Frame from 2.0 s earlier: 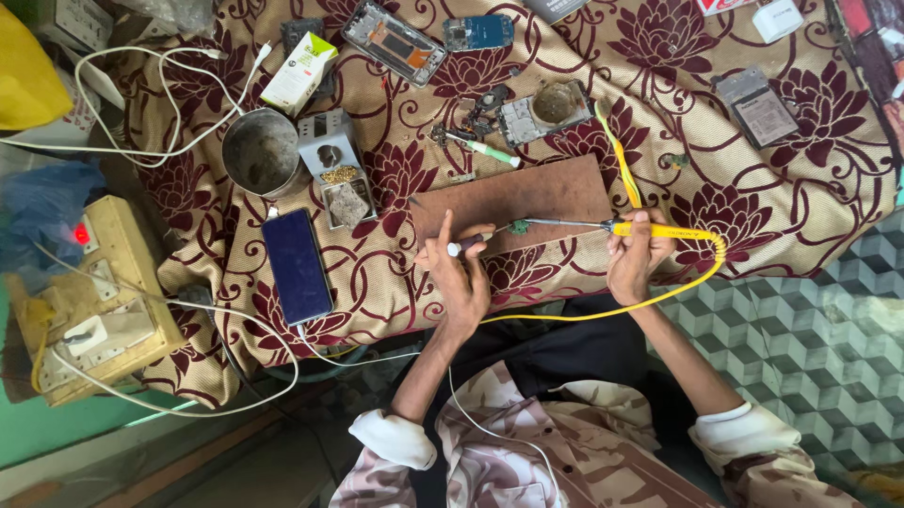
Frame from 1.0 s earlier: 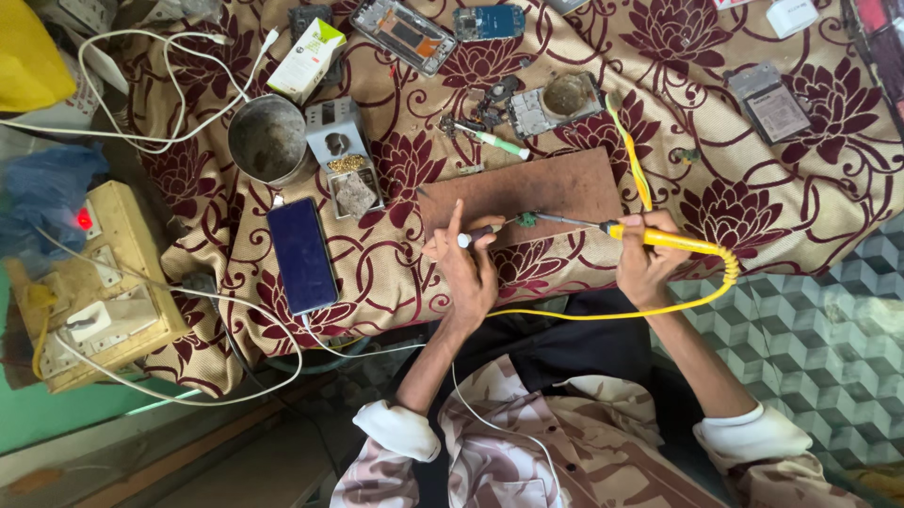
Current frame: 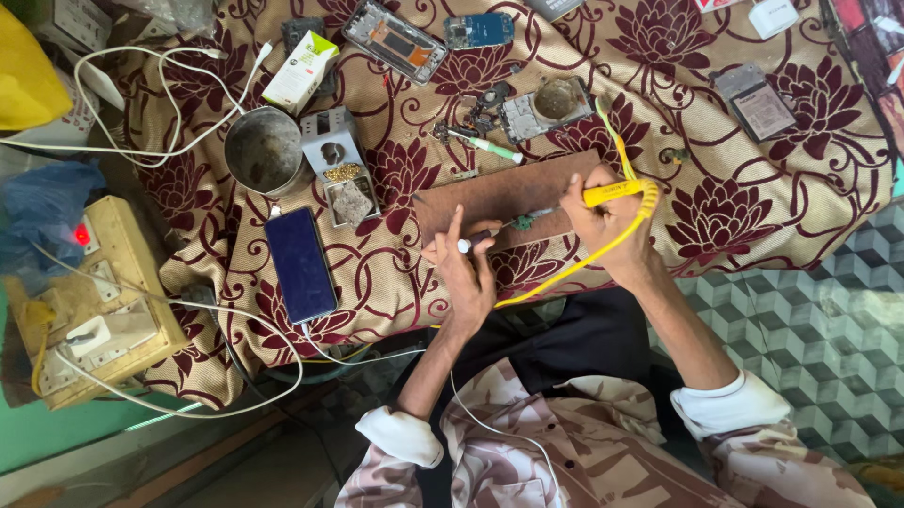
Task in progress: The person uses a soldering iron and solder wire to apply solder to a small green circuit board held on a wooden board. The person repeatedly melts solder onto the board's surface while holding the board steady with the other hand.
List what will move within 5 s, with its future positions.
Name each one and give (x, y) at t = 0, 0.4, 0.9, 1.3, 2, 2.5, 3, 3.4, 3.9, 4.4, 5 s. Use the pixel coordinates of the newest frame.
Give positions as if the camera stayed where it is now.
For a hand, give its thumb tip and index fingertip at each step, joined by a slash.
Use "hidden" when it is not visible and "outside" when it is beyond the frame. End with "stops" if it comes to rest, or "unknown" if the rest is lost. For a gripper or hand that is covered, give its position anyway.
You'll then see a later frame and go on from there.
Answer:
yellow soldering iron: (596, 196) (608, 174) (596, 190) (597, 207) (604, 212) (650, 174) (622, 117) (619, 120) (628, 119) (654, 195) (632, 217)
right hand: (570, 183)/(591, 209) (594, 160)/(615, 190) (571, 180)/(586, 208) (572, 196)/(589, 220) (581, 196)/(596, 216) (655, 159)/(655, 178) (612, 103)/(615, 117) (614, 103)/(623, 126) (626, 114)/(626, 114) (681, 182)/(655, 182) (638, 200)/(626, 214)

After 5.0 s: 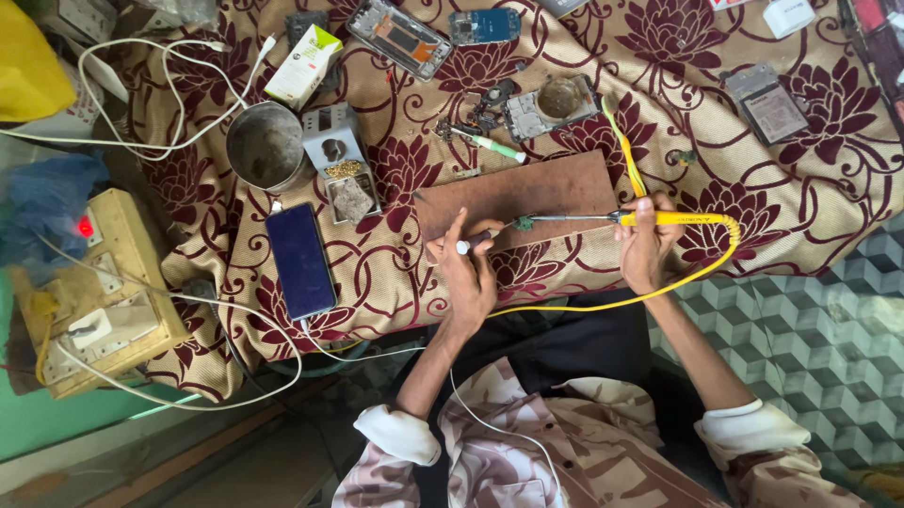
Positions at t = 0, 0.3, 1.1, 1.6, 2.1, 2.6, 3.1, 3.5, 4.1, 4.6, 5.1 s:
yellow soldering iron: (637, 217) (639, 221) (641, 224) (628, 240) (596, 204) (585, 198) (604, 184) (618, 212) (640, 197) (628, 118) (624, 115)
right hand: (644, 201)/(631, 214) (646, 204)/(633, 216) (649, 210)/(634, 223) (626, 220)/(624, 235) (572, 188)/(596, 212) (563, 180)/(590, 210) (583, 174)/(607, 197) (610, 198)/(615, 215) (636, 175)/(636, 192) (621, 105)/(626, 120) (620, 96)/(624, 125)

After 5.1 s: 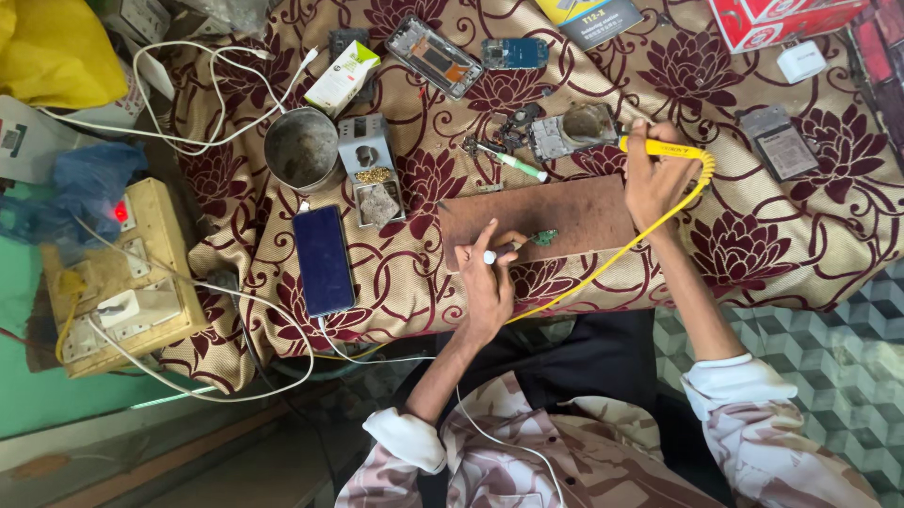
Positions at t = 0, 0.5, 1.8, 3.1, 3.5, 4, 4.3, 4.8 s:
yellow soldering iron: (640, 145) (646, 139) (662, 236) (655, 241) (654, 241) (656, 244) stops
left hand: (502, 251)/(493, 221) (505, 249)/(496, 218) (496, 249)/(488, 219) (490, 253)/(485, 235) (487, 252)/(484, 239) (490, 255)/(489, 245) (487, 254)/(486, 248) (500, 259)/(498, 252)
right hand: (638, 127)/(639, 155) (636, 123)/(642, 144) (671, 225)/(661, 224) (673, 241)/(658, 234) (672, 237)/(654, 234) (670, 238)/(660, 237) (684, 240)/(669, 235) (672, 239)/(662, 239)

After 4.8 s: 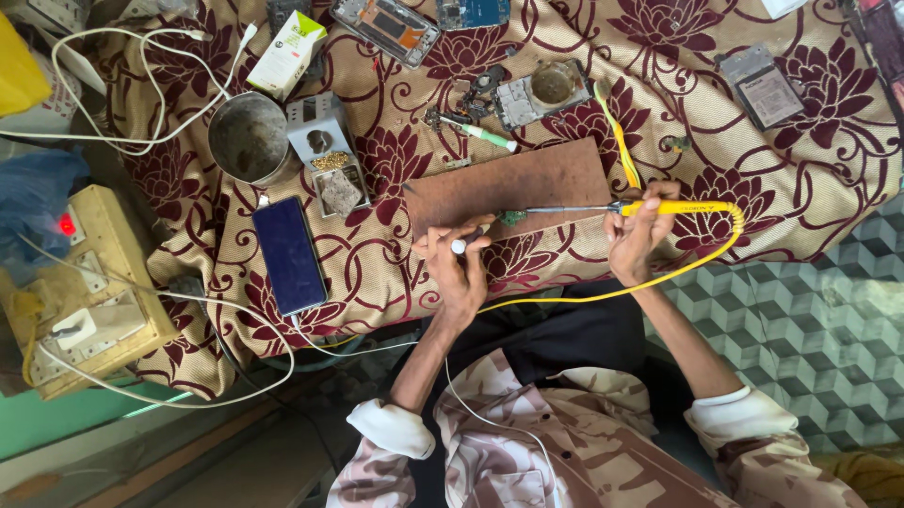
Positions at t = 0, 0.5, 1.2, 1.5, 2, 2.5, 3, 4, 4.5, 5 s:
yellow soldering iron: (638, 209) (640, 211) (635, 209) (636, 210) (634, 208) (630, 207) (627, 211) (577, 172) stops
small screwdriver with white cap: (470, 237) (473, 237) (481, 241) (484, 243) (486, 245) (488, 244) (492, 244) (495, 238) (485, 233) (496, 232)
left hand: (480, 235)/(476, 228) (484, 235)/(481, 230) (496, 238)/(489, 230) (495, 242)/(495, 236) (500, 244)/(494, 233) (501, 244)/(496, 234) (501, 244)/(497, 230) (499, 238)/(502, 225) (496, 234)/(497, 228) (490, 237)/(497, 225)
right hand: (655, 198)/(646, 198) (659, 200)/(649, 200) (648, 198)/(643, 198) (650, 200)/(646, 202) (652, 197)/(643, 200) (642, 197)/(634, 198) (632, 200)/(639, 203) (554, 165)/(571, 171) stops

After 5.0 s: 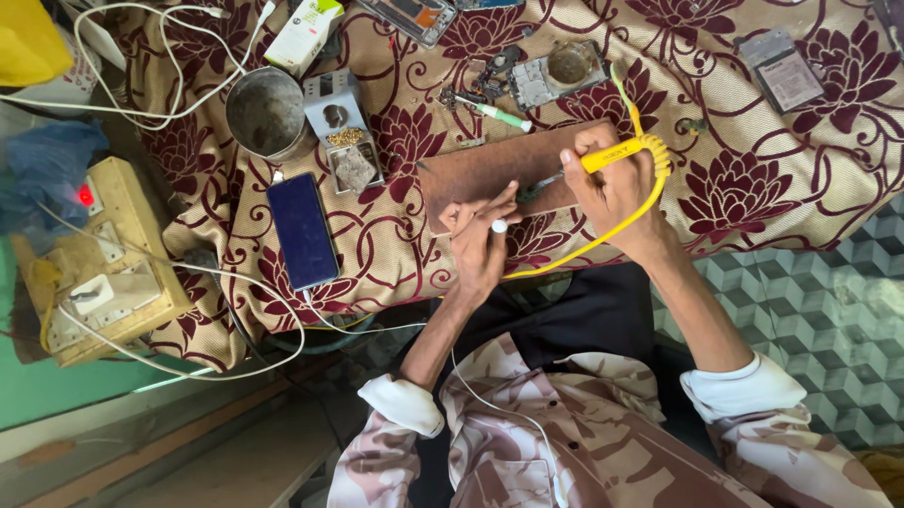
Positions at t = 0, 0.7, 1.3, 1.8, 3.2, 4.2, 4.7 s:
yellow soldering iron: (592, 162) (590, 161) (588, 156) (607, 167) (678, 129) (646, 75) (681, 123)
small screwdriver with white cap: (507, 217) (491, 207) (500, 212) stops
left hand: (500, 223)/(508, 210) (488, 212)/(490, 186) (496, 218)/(507, 190) stops
right hand: (568, 155)/(582, 159) (565, 154)/(584, 156) (563, 161)/(581, 153) (580, 171)/(598, 163) (672, 120)/(681, 127) (643, 60)/(645, 80) (704, 116)/(684, 120)

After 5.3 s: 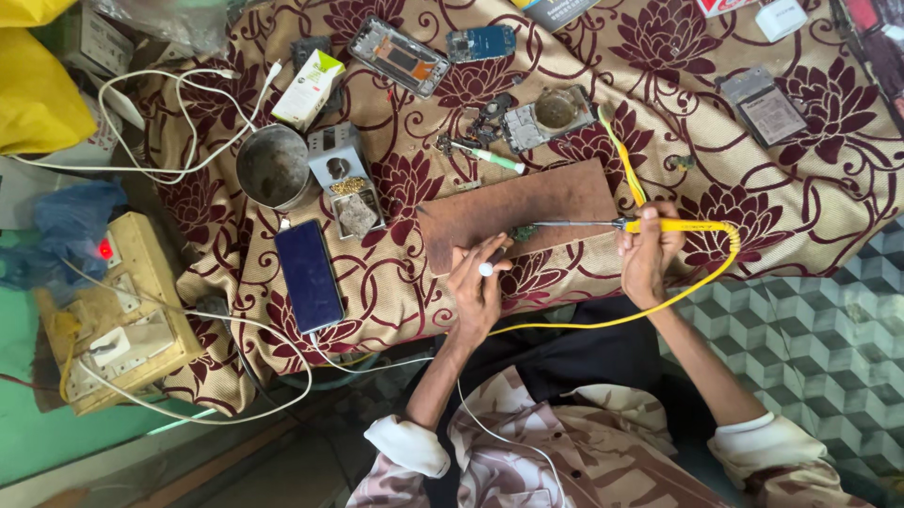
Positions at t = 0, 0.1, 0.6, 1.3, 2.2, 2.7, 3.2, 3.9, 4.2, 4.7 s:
left hand: (499, 256)/(500, 233) (500, 258)/(498, 237) (508, 266)/(496, 240) (508, 265)/(497, 242) (487, 261)/(495, 243) (490, 261)/(501, 264) (496, 258)/(504, 244) (501, 261)/(512, 246) stops

